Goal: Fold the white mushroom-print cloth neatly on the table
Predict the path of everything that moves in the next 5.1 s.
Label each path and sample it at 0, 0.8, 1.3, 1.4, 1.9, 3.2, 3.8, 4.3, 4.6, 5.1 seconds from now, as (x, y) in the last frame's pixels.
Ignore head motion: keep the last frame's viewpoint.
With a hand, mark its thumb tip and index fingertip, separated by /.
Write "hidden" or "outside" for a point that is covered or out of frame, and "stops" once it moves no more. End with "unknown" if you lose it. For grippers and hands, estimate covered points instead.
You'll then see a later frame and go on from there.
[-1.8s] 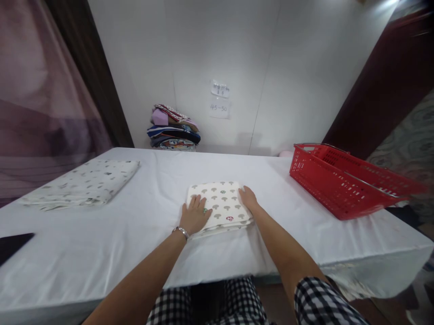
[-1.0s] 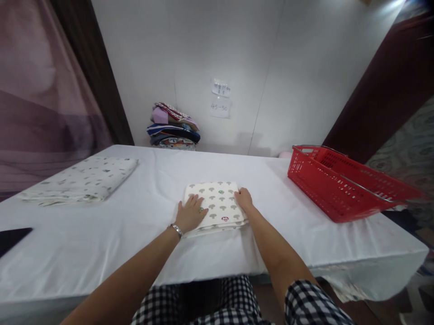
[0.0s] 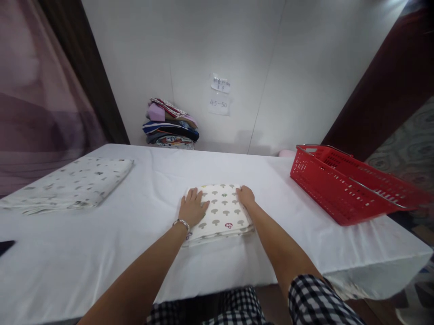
left hand: (207, 202)/(201, 192) (206, 202)/(202, 192) (206, 201)/(201, 192) (206, 201)/(201, 192) (206, 201)/(202, 192) (193, 239)/(192, 228) (194, 240)/(198, 234) (197, 242)/(200, 233) (198, 241)/(202, 233) (195, 236)/(200, 230)
right hand: (239, 188)/(239, 190) (223, 194)/(232, 185) (211, 193)/(218, 185) (220, 192)/(227, 184) (219, 219)/(223, 204) (239, 228)/(233, 219) (236, 230)/(230, 224) (238, 234)/(234, 227) (239, 230)/(234, 224) (238, 228)/(233, 223)

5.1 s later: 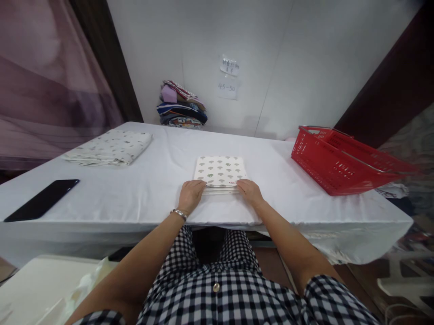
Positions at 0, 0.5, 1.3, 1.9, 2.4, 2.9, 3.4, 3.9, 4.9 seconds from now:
left hand: (204, 187)/(208, 185) (204, 189)/(207, 187) (202, 190)/(206, 187) (213, 187)/(216, 185) (218, 190)/(220, 185) stops
right hand: (238, 186)/(234, 184) (239, 189)/(234, 186) (240, 189)/(236, 186) (229, 187)/(226, 185) (228, 189)/(225, 187) (242, 190)/(237, 186) (248, 179)/(244, 177) (240, 170)/(243, 172) (241, 169)/(241, 168)

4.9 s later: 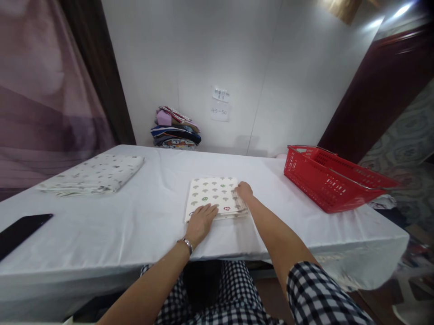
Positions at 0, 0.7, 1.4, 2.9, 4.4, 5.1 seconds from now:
left hand: (211, 216)/(219, 210) (211, 216)/(219, 210) (211, 216)/(219, 210) (209, 216)/(219, 211) (210, 224)/(217, 217) (195, 232)/(200, 220)

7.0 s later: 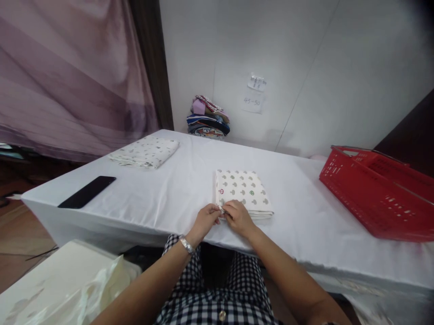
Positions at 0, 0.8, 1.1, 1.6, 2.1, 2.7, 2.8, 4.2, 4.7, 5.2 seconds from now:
left hand: (222, 211)/(220, 211) (221, 207)/(217, 204) (231, 208)/(230, 205) (238, 209)/(241, 206) (236, 205)/(242, 198) (243, 207)/(242, 209) (243, 208)/(243, 209) (236, 208)/(240, 208) (237, 213)/(238, 214) (238, 213)/(241, 212)
right hand: (226, 213)/(220, 210) (274, 210)/(269, 207) (265, 211)/(261, 208) (262, 207)/(258, 207) (263, 208)/(258, 207) (264, 210)/(260, 212) (264, 211)/(260, 213) (263, 211)/(259, 211) (266, 215)/(262, 212) (279, 212)/(277, 206)

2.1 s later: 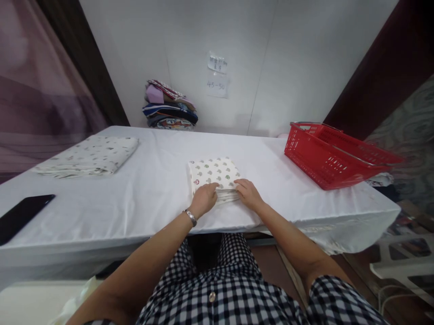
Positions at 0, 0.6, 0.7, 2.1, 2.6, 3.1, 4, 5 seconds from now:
left hand: (213, 193)/(218, 186) (220, 194)/(220, 195) (220, 194)/(220, 195) (214, 196)/(218, 195) (214, 200)/(216, 201) (216, 200)/(219, 198) (240, 198)/(239, 192) (244, 192)/(244, 191)
right hand: (238, 190)/(234, 190) (240, 192)/(237, 194) (240, 192)/(237, 195) (238, 193)/(236, 194) (242, 195)/(238, 194) (253, 190)/(251, 185) (250, 191)/(246, 189) (250, 193)/(246, 191)

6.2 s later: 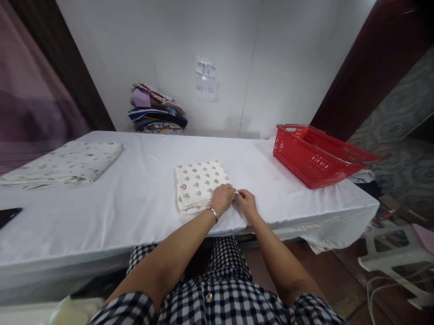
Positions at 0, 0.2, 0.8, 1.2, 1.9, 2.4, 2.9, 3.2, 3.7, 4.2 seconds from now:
left hand: (235, 194)/(235, 194) (235, 195)/(234, 194) (234, 192)/(234, 193) (224, 198)/(225, 197) (203, 204)/(204, 204) (207, 202)/(207, 202) (207, 202)/(207, 204) (206, 209)/(209, 206) (195, 222)/(202, 215) (180, 207)/(180, 207)
right hand: (238, 195)/(235, 193) (238, 195)/(235, 193) (234, 196)/(234, 193) (236, 195)/(234, 195) (237, 198)/(232, 195) (225, 196)/(221, 197) (227, 197)/(224, 199) (229, 201)/(223, 200) (205, 210)/(198, 201) (188, 211)/(184, 207)

